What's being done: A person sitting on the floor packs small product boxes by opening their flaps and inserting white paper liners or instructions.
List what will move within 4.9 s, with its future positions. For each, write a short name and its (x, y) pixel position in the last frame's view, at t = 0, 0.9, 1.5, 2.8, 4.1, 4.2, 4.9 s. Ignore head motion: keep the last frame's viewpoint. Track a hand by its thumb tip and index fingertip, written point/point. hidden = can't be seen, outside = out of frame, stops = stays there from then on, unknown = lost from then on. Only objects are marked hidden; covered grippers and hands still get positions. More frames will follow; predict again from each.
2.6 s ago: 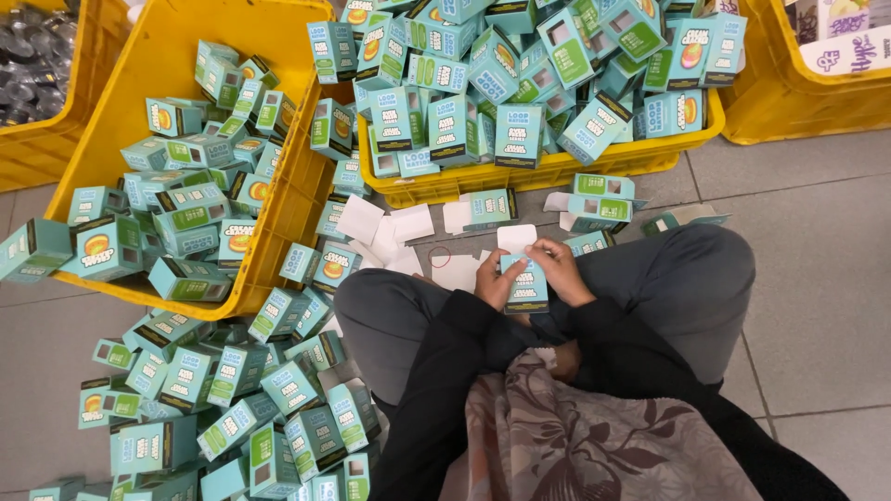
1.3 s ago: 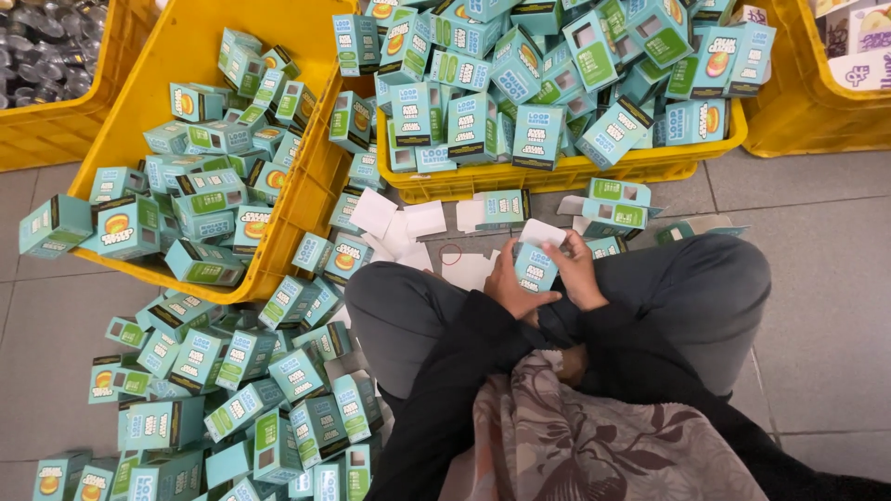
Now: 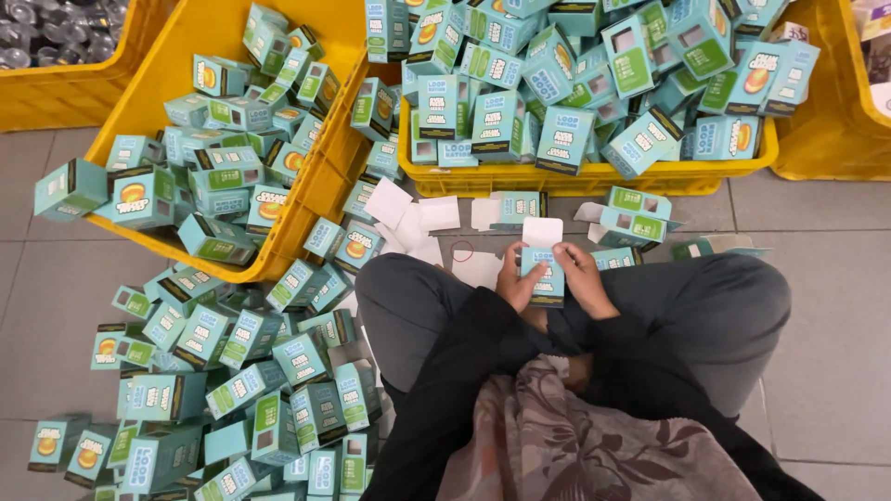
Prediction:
teal product box: (543, 274) (540, 281) (542, 279) (525, 257) (531, 266) (533, 266) (546, 253)
teal product box: (639, 203) (639, 203) (639, 203) (680, 204) (735, 193) stops
teal product box: (631, 227) (631, 227) (631, 227) (698, 249) (722, 243) stops
left hand: (549, 261)/(529, 245) (536, 255)/(529, 258) (536, 250)/(518, 246) (552, 270)/(506, 235) (532, 253)/(513, 240) (533, 252)/(517, 242) (547, 234)/(526, 218)
right hand: (556, 247)/(550, 249) (549, 252)/(552, 258) (549, 254)/(549, 254) (654, 218)/(686, 214) (540, 249)/(538, 234) (543, 247)/(539, 236) (558, 226)/(554, 223)

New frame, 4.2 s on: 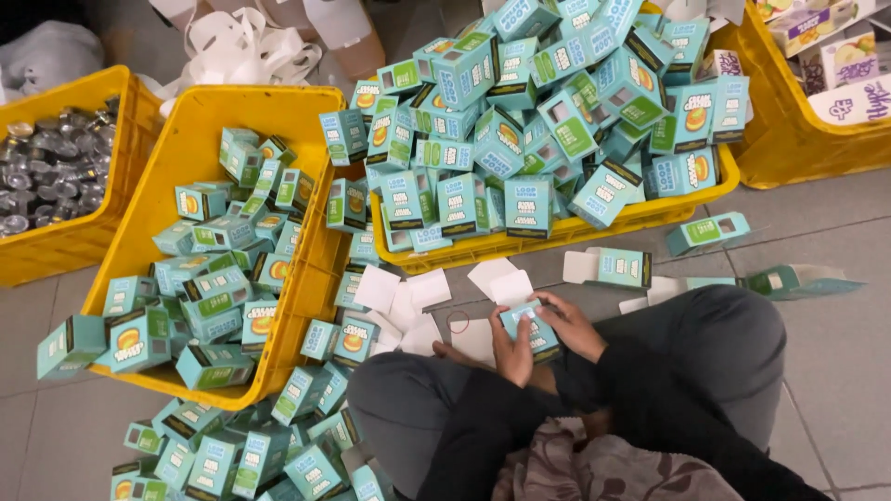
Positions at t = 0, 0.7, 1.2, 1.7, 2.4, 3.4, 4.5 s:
teal product box: (529, 328) (538, 317) (539, 318) (538, 313) (532, 312) (532, 313) (526, 307)
left hand: (526, 317)/(509, 307) (534, 299)/(511, 285) (563, 322)/(510, 279) (559, 337)/(512, 277) (554, 335)/(502, 275) (555, 332)/(515, 288) (555, 321)/(507, 282)
right hand: (535, 307)/(530, 295) (544, 288)/(540, 284) (538, 296)/(537, 292) (540, 294)/(534, 287) (532, 304)/(525, 289) (530, 304)/(533, 291) (525, 308)/(532, 282)

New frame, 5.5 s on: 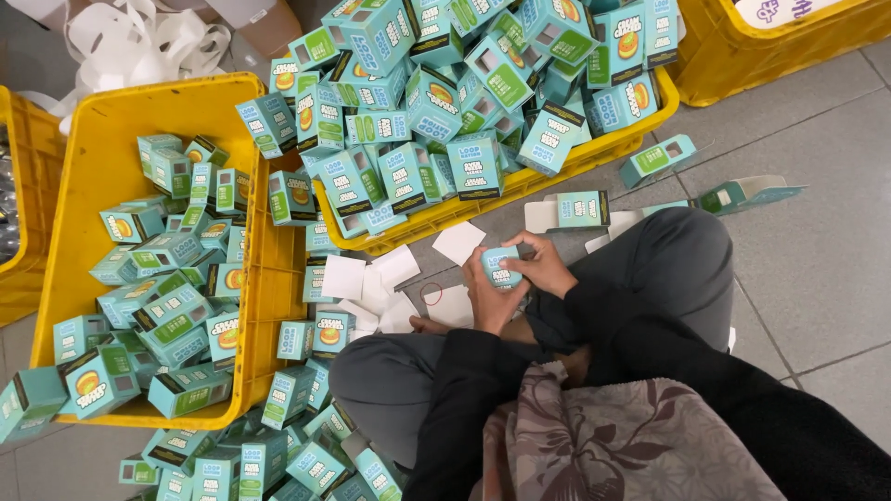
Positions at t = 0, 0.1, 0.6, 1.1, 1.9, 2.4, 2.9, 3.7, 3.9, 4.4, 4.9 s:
teal product box: (501, 267) (500, 266) (503, 270) (506, 300) (506, 317) (524, 293) (488, 311) (338, 283) (227, 287) (199, 285) (179, 262)
white folded paper liner: (732, 338) (732, 338) (732, 338) (732, 338) (732, 338) (732, 338) (716, 331) (479, 212) (465, 242) (470, 245) (508, 223)
left hand: (526, 276)/(484, 244) (526, 276)/(483, 244) (528, 281)/(485, 248) (545, 308)/(478, 272) (514, 322)/(473, 300) (529, 302)/(501, 279) (488, 318)/(457, 298) (353, 284)/(289, 275) (246, 280)/(172, 296) (221, 284)/(166, 285) (193, 258)/(151, 259)
right hand: (498, 260)/(499, 243) (497, 261)/(498, 242) (502, 263)/(504, 251) (513, 290)/(511, 257) (712, 281)/(717, 251) (709, 295)/(718, 262) (711, 368)/(719, 317) (528, 276)/(529, 241) (515, 285)/(512, 255) (512, 282)/(511, 261) (517, 269)/(519, 242)

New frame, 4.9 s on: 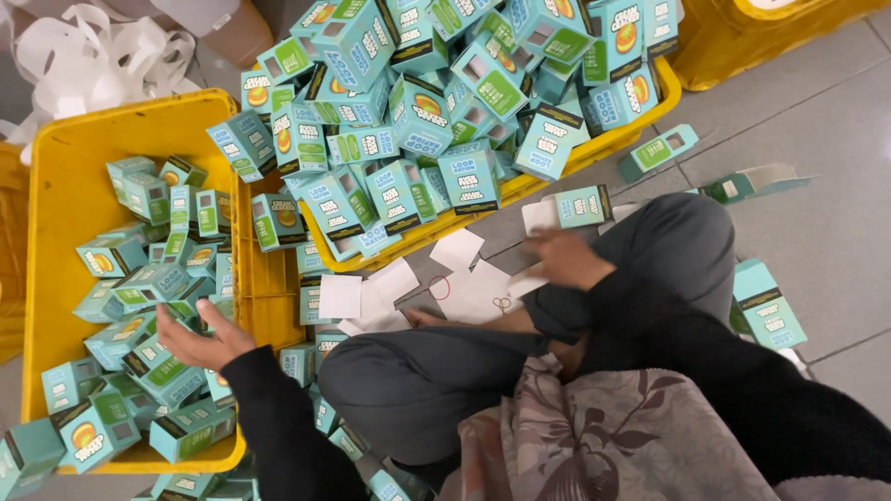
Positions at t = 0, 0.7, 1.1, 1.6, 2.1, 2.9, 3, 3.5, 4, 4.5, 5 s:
teal product box: (582, 207) (583, 213) (510, 265) (493, 301) (497, 289) (500, 281) (500, 281) (490, 285) (486, 297) (499, 302) (500, 349)
white folded paper liner: (526, 284) (526, 284) (526, 284) (520, 261) (519, 238) (517, 253) (514, 253) (497, 264) hidden hidden hidden
left hand: (201, 297)/(159, 302) (529, 290)/(514, 261) (518, 277)/(486, 252) (502, 276)/(447, 252) (517, 282)/(465, 275) (526, 285)/(486, 281) (526, 288)/(486, 282) (523, 293)/(485, 306) (517, 302)/(487, 318) (501, 316)/(486, 273) (528, 305)/(509, 328)
right hand: (525, 275)/(524, 246) (570, 226)/(570, 188) (502, 302)/(511, 263) (533, 282)/(522, 235) (533, 247)/(526, 222) (538, 267)/(524, 245) (538, 270)/(519, 254) (545, 280)/(527, 261) (543, 304)/(502, 297) (528, 297)/(511, 296) (526, 292)/(517, 300)

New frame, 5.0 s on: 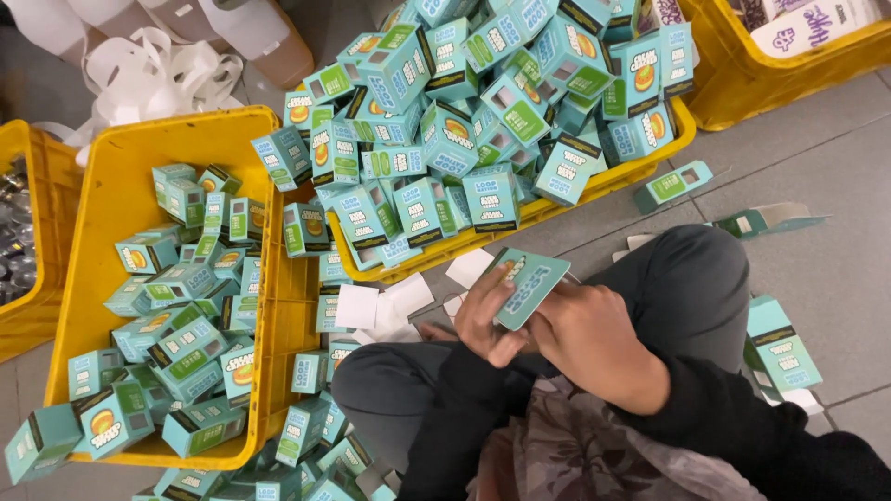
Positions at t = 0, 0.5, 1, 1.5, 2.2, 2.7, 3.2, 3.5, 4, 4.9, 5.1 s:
teal product box: (526, 292) (519, 318) (510, 329) (532, 303) (521, 303) (514, 285) (514, 284) (519, 289) (517, 289) (514, 288) (510, 286)
left hand: (541, 312)/(521, 332) (553, 334)/(496, 306) (531, 316)/(494, 312) (521, 278)/(511, 268) (508, 274)/(507, 273) (552, 307)/(466, 253) (545, 302)/(462, 258) (548, 304)/(469, 261) (546, 304)/(461, 259) (546, 295)/(486, 258) (550, 295)/(487, 268)
right hand: (539, 301)/(529, 309) (568, 343)/(569, 284) (533, 324)/(519, 304) (549, 285)/(548, 276) (533, 275)/(543, 215) (529, 277)/(561, 237) (520, 287)/(525, 276) (523, 281)/(505, 257) (519, 271)/(503, 257) (521, 284)/(505, 256) (518, 281)/(504, 263)

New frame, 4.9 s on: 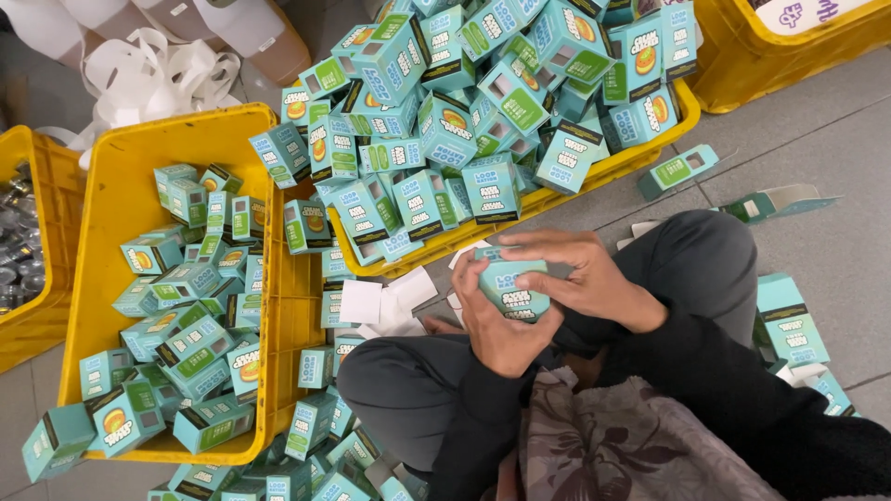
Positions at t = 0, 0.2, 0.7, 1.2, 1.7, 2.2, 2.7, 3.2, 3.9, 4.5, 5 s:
teal product box: (514, 284) (510, 282) (520, 282) (499, 267) (502, 282) (511, 296) (518, 293) (409, 299) (189, 352) (220, 373) (220, 373)
teal product box: (750, 209) (750, 209) (750, 209) (750, 209) (750, 209) (750, 209) (750, 209) (750, 209) (744, 200) (562, 273) (442, 297)
left hand: (547, 290)/(484, 254) (551, 290)/(487, 265) (483, 267)/(481, 256) (458, 251)/(493, 245) (547, 290)/(469, 287) (551, 291)/(487, 304) (520, 304)/(471, 272) (413, 321)/(395, 299) (185, 366)/(120, 377) (562, 307)/(544, 274) (454, 299)/(397, 304)
right hand: (520, 279)/(503, 252) (518, 277)/(503, 259) (533, 344)/(499, 214) (489, 308)/(486, 238) (525, 296)/(502, 240) (549, 300)/(532, 281) (536, 285)/(522, 241) (547, 286)/(563, 227) (798, 194)/(785, 179) (579, 261)/(573, 239) (505, 283)/(515, 263)

